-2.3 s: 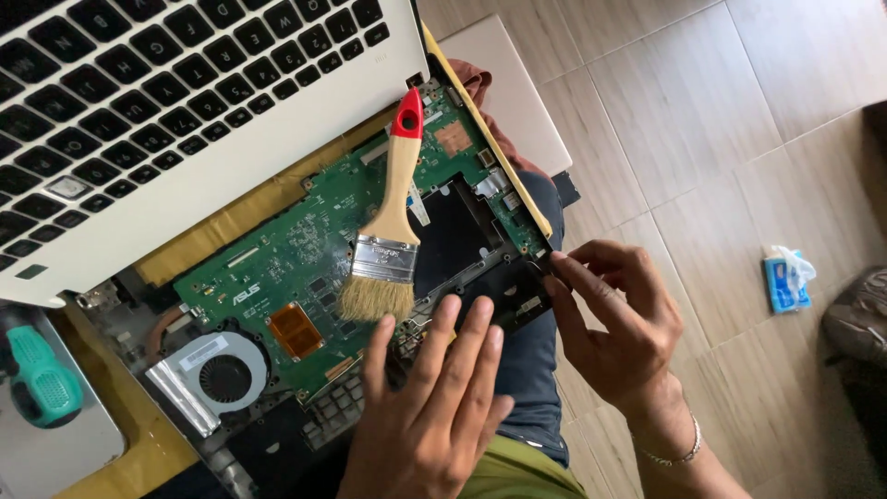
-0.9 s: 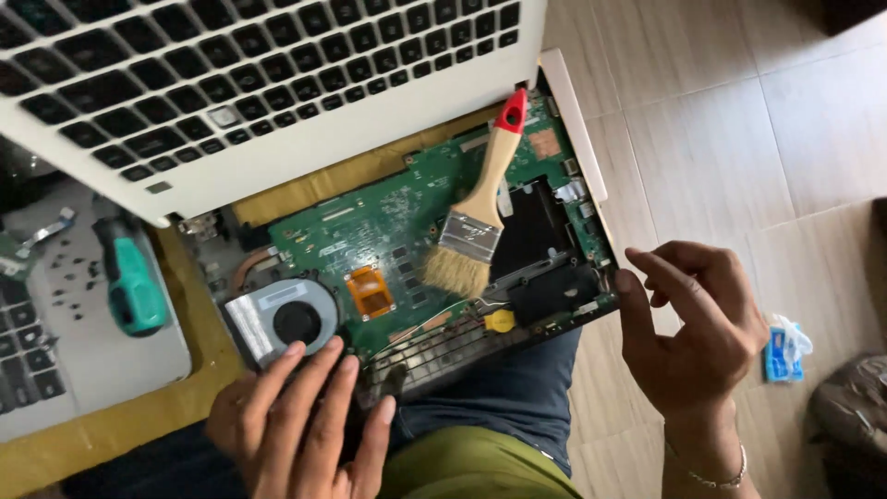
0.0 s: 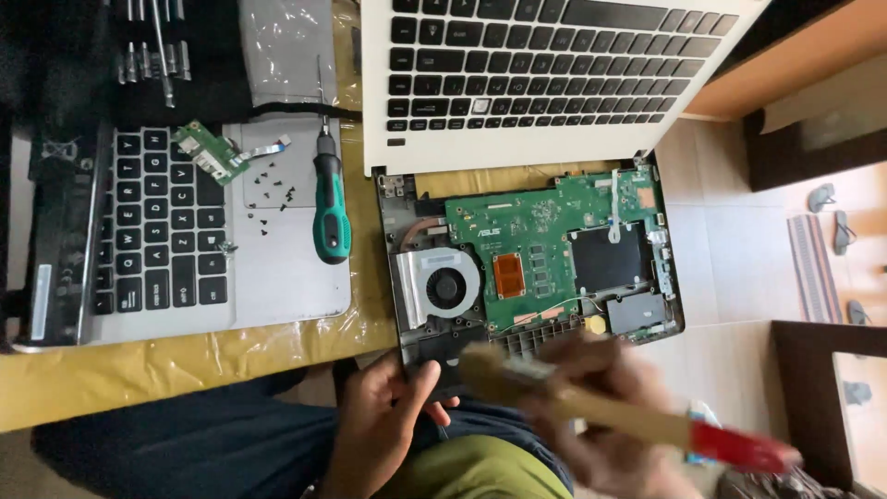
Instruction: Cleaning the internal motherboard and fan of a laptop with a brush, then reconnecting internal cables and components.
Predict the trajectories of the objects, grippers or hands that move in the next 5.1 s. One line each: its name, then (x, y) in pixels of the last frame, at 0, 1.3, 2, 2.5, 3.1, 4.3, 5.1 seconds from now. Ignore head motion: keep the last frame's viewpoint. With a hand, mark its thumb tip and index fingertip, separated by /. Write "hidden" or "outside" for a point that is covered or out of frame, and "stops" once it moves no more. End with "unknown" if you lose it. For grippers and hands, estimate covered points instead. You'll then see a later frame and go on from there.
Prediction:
paintbrush with red-tipped wooden handle: (610, 410) (716, 384) (578, 417) (522, 424) (681, 384) (644, 404) (462, 273)
opened white ASUS laptop with exposed motherboard: (527, 222) (532, 220) (526, 223) (528, 219) (528, 221) (525, 220) (513, 204)
left hand: (434, 376)/(446, 374) (415, 368)/(399, 376) (422, 362)/(392, 385) (418, 363)/(389, 386) (418, 360)/(388, 387) (413, 363)/(381, 392) (407, 376)/(389, 390)
right hand: (528, 397)/(554, 385) (651, 345)/(630, 338) (534, 357)/(540, 355) (507, 371)/(514, 364) (624, 352)/(628, 347) (610, 353)/(614, 349) (409, 307)/(399, 286)

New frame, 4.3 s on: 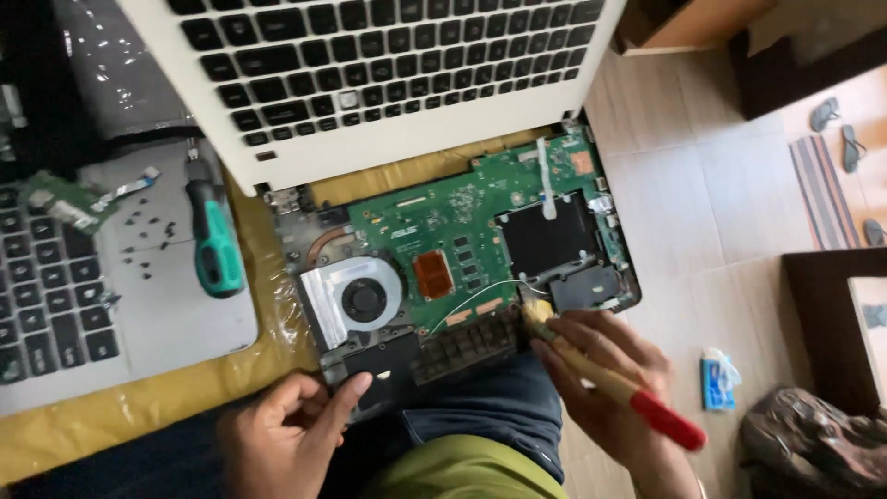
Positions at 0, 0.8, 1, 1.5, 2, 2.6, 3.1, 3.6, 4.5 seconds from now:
paintbrush with red-tipped wooden handle: (607, 377) (339, 311) (310, 319) (615, 287) (554, 231) (597, 283) (629, 281) (679, 248) (636, 281)
opened white ASUS laptop with exposed motherboard: (446, 215) (422, 203) (419, 200) (421, 222) (437, 220) (437, 215) (439, 216) (435, 218) (432, 228)
left hand: (359, 387)/(331, 425) (351, 404)/(337, 422) (343, 408)/(333, 412) (396, 408)/(342, 363) (482, 393)/(457, 308) (464, 399)/(465, 312) (467, 404)/(466, 316) (462, 399)/(461, 314) (438, 432)/(414, 392)
right hand: (556, 334)/(559, 329) (312, 343)/(295, 324) (275, 349)/(269, 332) (534, 269)/(537, 242) (487, 246)/(481, 238) (534, 280)/(527, 278) (578, 274)/(567, 269) (610, 246)/(607, 240) (612, 226)/(607, 206)

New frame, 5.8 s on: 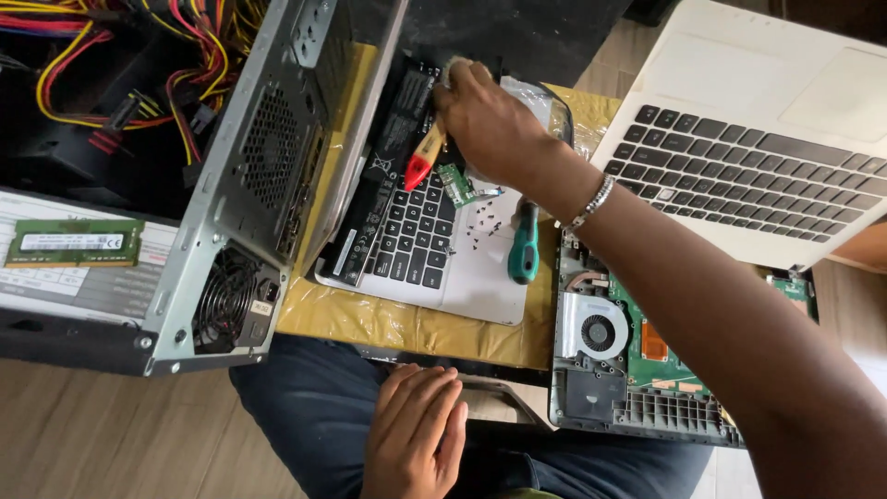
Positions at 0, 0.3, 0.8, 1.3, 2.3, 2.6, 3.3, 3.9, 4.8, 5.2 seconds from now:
paintbrush with red-tipped wooden handle: (435, 132) (438, 113) stops
opened white ASUS laptop with exposed motherboard: (679, 288) (679, 288) (679, 288) (679, 288) (661, 302) (676, 305) (680, 295) stops
small green circuit board with ribbon cable: (456, 184) (455, 189) (475, 161) (712, 328) (636, 292) (581, 276) (588, 278) (580, 272) (576, 268) (573, 265)
left hand: (464, 411)/(460, 388) (466, 405)/(463, 383) (466, 418)/(463, 396) (525, 408)/(526, 401) (541, 402)/(531, 429) (560, 405)/(549, 411) (560, 330)/(574, 310) (543, 325)/(572, 284) (541, 323)/(565, 272) (537, 327)/(563, 272)
right hand: (460, 113)/(442, 94) (445, 182)/(486, 180) (462, 175)/(499, 183) (704, 317)/(693, 311) (636, 293)/(617, 273) (588, 275)/(575, 258) (587, 273)/(580, 260) (582, 272)/(582, 256) (599, 257)/(594, 251) (600, 257)/(593, 246)

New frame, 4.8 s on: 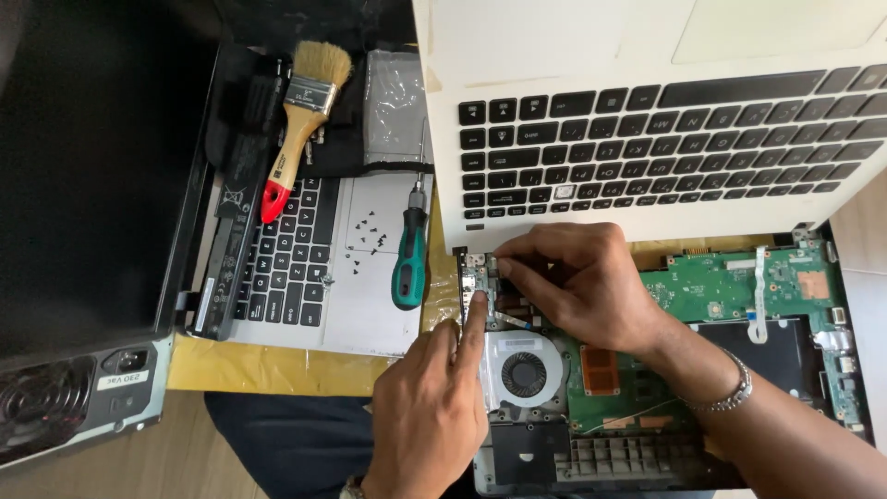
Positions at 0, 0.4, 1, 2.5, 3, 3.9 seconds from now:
left hand: (462, 355)/(476, 291) (461, 360)/(474, 292) (459, 357)/(474, 290) (455, 364)/(467, 322) (462, 359)/(480, 321) (461, 363)/(479, 326)
right hand: (506, 271)/(499, 265) (507, 270)/(495, 258) (505, 270)/(499, 261) (503, 289)/(493, 266) (499, 293)/(490, 265) (495, 294)/(487, 274)

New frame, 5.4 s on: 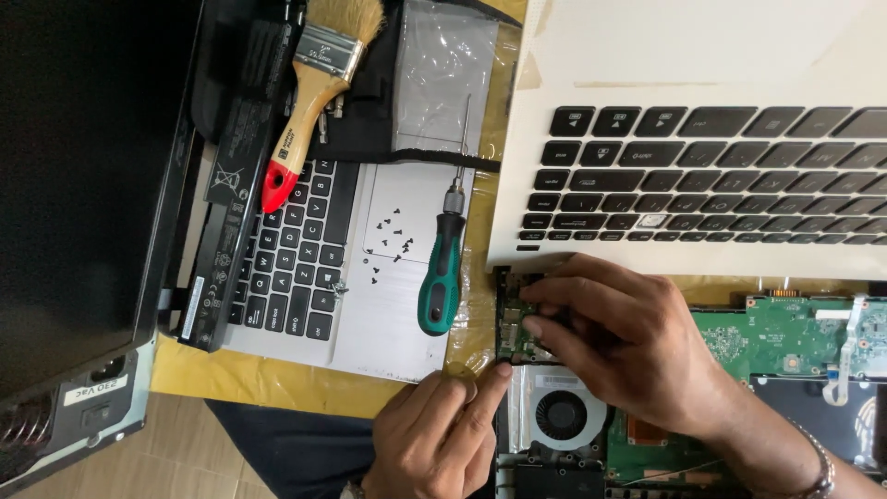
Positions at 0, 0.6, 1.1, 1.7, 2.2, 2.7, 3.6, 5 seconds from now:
opened white ASUS laptop with exposed motherboard: (721, 328) (721, 328) (721, 328) (721, 328) (721, 328) (721, 328) (721, 328) (673, 335)
left hand: (486, 397)/(506, 363) (480, 395)/(501, 360) (481, 397)/(504, 358) (481, 395)/(504, 360) (480, 393)/(505, 351) (481, 392)/(503, 344) (480, 407)/(502, 367) (491, 497)/outside
right hand: (533, 330)/(534, 300) (562, 326)/(554, 315) (546, 315)/(542, 305) (535, 314)/(531, 313) (529, 312)/(523, 301) (533, 328)/(519, 304) (542, 329)/(526, 312) (879, 480)/outside

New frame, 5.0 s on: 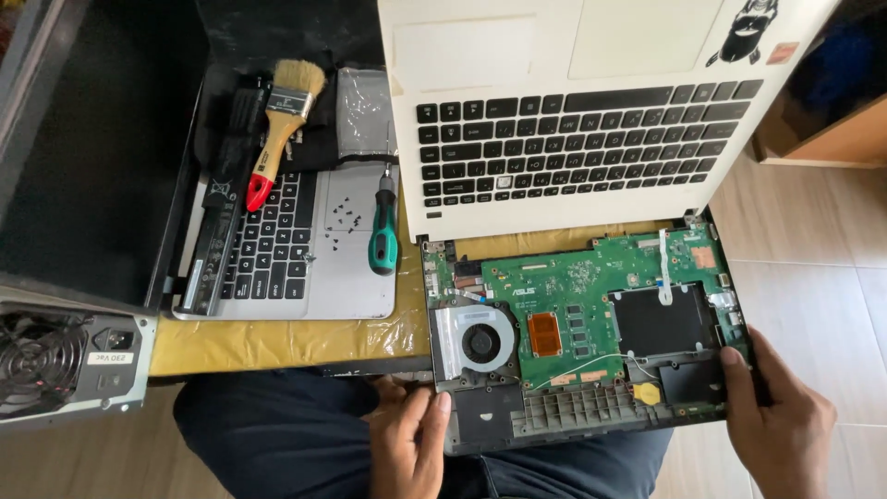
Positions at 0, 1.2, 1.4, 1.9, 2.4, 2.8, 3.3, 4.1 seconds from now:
left hand: (442, 399)/(438, 431) (480, 286)/(487, 285) (480, 289)/(485, 290) (469, 284)/(461, 307) (474, 291)/(473, 299) (474, 286)/(468, 296) (475, 291)/(462, 304) (473, 284)/(475, 280)
right hand: (738, 357)/(754, 333) (592, 365)/(599, 343) (594, 362)/(600, 342) (592, 362)/(600, 343) (592, 361)/(599, 343) (594, 362)/(599, 344) stops

